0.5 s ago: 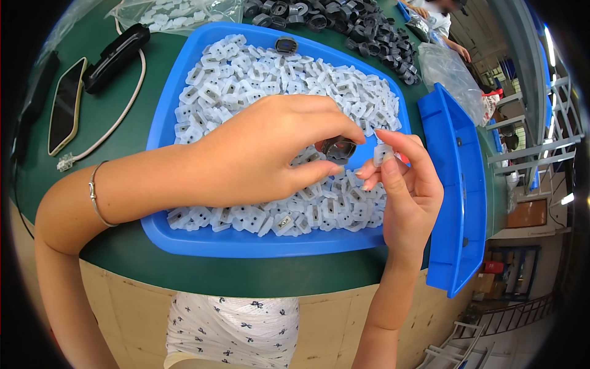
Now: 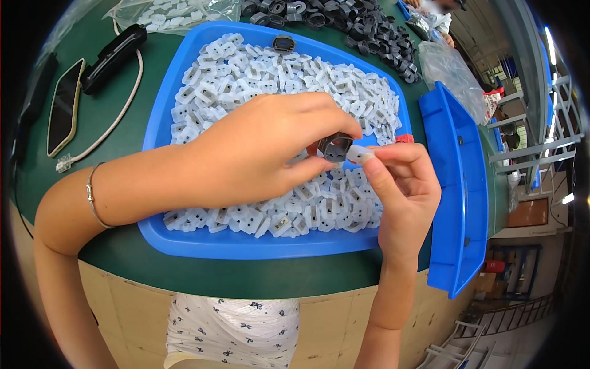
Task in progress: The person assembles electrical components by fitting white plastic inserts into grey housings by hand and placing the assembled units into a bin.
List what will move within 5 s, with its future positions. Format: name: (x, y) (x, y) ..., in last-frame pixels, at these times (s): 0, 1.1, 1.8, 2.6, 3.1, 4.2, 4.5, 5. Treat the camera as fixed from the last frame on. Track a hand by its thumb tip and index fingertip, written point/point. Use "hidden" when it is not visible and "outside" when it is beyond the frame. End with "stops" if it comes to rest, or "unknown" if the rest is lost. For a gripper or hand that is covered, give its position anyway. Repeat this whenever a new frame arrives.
dark grey plastic housing: (336, 148) (345, 199) hidden hidden hidden hidden hidden hidden
dark grey plastic housing: (284, 43) (284, 43) (284, 43) (284, 43) (284, 43) (285, 45) (285, 45) (369, 142)
left hand: (321, 164)/(356, 134) (328, 188)/(376, 185) (325, 195)/(357, 196) (312, 193)/(362, 176) (331, 193)/(372, 167) (285, 56)/(297, 39) (277, 60)/(286, 52) (353, 165)/(365, 136)
right hand: (364, 162)/(377, 152) (352, 196)/(357, 176) (334, 202)/(337, 183) (349, 202)/(351, 163) (359, 198)/(369, 152) (478, 175)/(471, 153) (447, 145)/(444, 126) (366, 150)/(364, 137)

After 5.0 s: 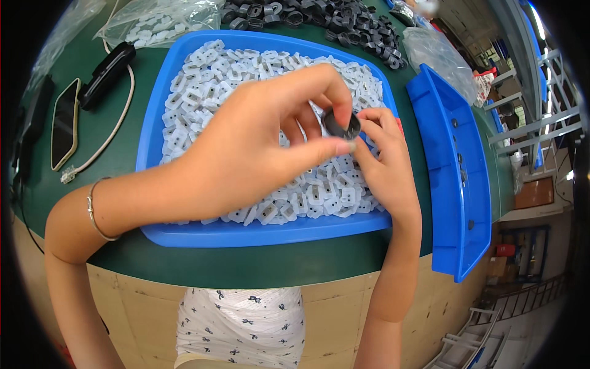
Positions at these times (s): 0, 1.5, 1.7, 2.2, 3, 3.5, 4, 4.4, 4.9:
dark grey plastic housing: (341, 124) (325, 102) (314, 122) (326, 142) (330, 162) (341, 182) (342, 179) (341, 161) (340, 170)
white plastic insert: hidden (384, 136) (372, 141) (345, 151) hidden hidden hidden (341, 159) (338, 168)
left hand: (331, 148)/(340, 120) (318, 124)/(339, 85) (320, 151)/(334, 107) (315, 166)/(332, 129) (317, 179)/(345, 145) (319, 190)/(353, 163) (308, 184)/(351, 166) (308, 172)/(349, 142) (311, 184)/(347, 151)
right hand: (351, 137)/(350, 125) (386, 138)/(388, 118) (376, 144)/(373, 126) (352, 152)/(358, 138) (336, 154)/(342, 144) (341, 176)/(337, 163) (332, 178)/(327, 171) (354, 167)/(332, 136) (342, 173)/(332, 153)

